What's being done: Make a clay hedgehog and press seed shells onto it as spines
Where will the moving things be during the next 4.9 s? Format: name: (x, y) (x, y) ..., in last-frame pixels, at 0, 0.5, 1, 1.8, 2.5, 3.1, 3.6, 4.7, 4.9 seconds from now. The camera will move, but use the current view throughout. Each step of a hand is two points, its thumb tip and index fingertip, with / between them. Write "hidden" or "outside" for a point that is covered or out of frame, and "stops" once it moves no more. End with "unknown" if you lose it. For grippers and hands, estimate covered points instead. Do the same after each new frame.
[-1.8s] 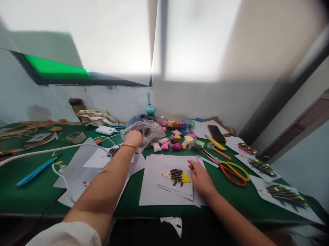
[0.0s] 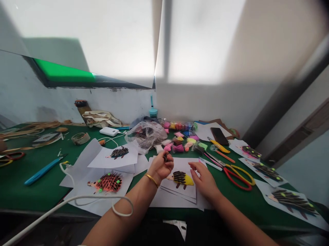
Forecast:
handful of dark seed shells: (166, 157) (174, 165) (175, 165) (183, 161) stops
left hand: (168, 151)/(167, 153) (175, 159)/(175, 160) (176, 159)/(176, 159) (184, 150)/(186, 154) (170, 169)/(174, 167) stops
right hand: (192, 170)/(188, 164) (183, 168)/(177, 166) (185, 165)/(180, 160) (194, 162)/(189, 160) (190, 173)/(186, 173) (189, 166)/(185, 166) (180, 169)/(179, 169) (190, 171)/(188, 171) (191, 175)/(188, 175)

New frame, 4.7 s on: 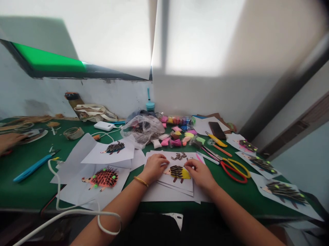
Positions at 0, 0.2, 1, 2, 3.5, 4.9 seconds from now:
right hand: (187, 166)/(185, 166) (187, 169)/(184, 170) (186, 169)/(184, 171) (185, 170)/(184, 172) (179, 156)/(177, 158) (185, 172)/(184, 174)

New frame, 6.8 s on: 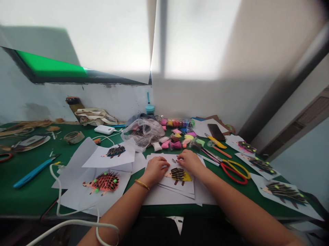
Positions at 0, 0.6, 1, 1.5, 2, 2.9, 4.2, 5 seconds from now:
left hand: (168, 168)/(170, 166) (167, 167)/(170, 166) (165, 163)/(169, 162) (172, 186)/(175, 163) stops
right hand: (179, 160)/(179, 161) (191, 171)/(187, 169) (190, 174)/(187, 175) (188, 176)/(186, 177) (186, 174)/(185, 176) (187, 175)/(185, 176) (186, 176)/(185, 177) (189, 174)/(185, 173)

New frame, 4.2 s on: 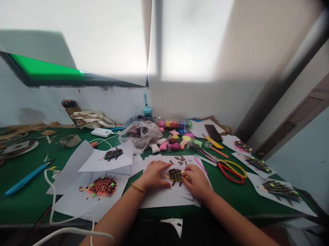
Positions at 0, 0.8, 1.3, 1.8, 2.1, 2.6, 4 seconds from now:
left hand: (171, 189)/(173, 165) (170, 189)/(173, 165) (171, 189)/(173, 165) (170, 190)/(173, 166) (171, 189)/(173, 166) (180, 191)/(181, 177) (171, 171)/(173, 166)

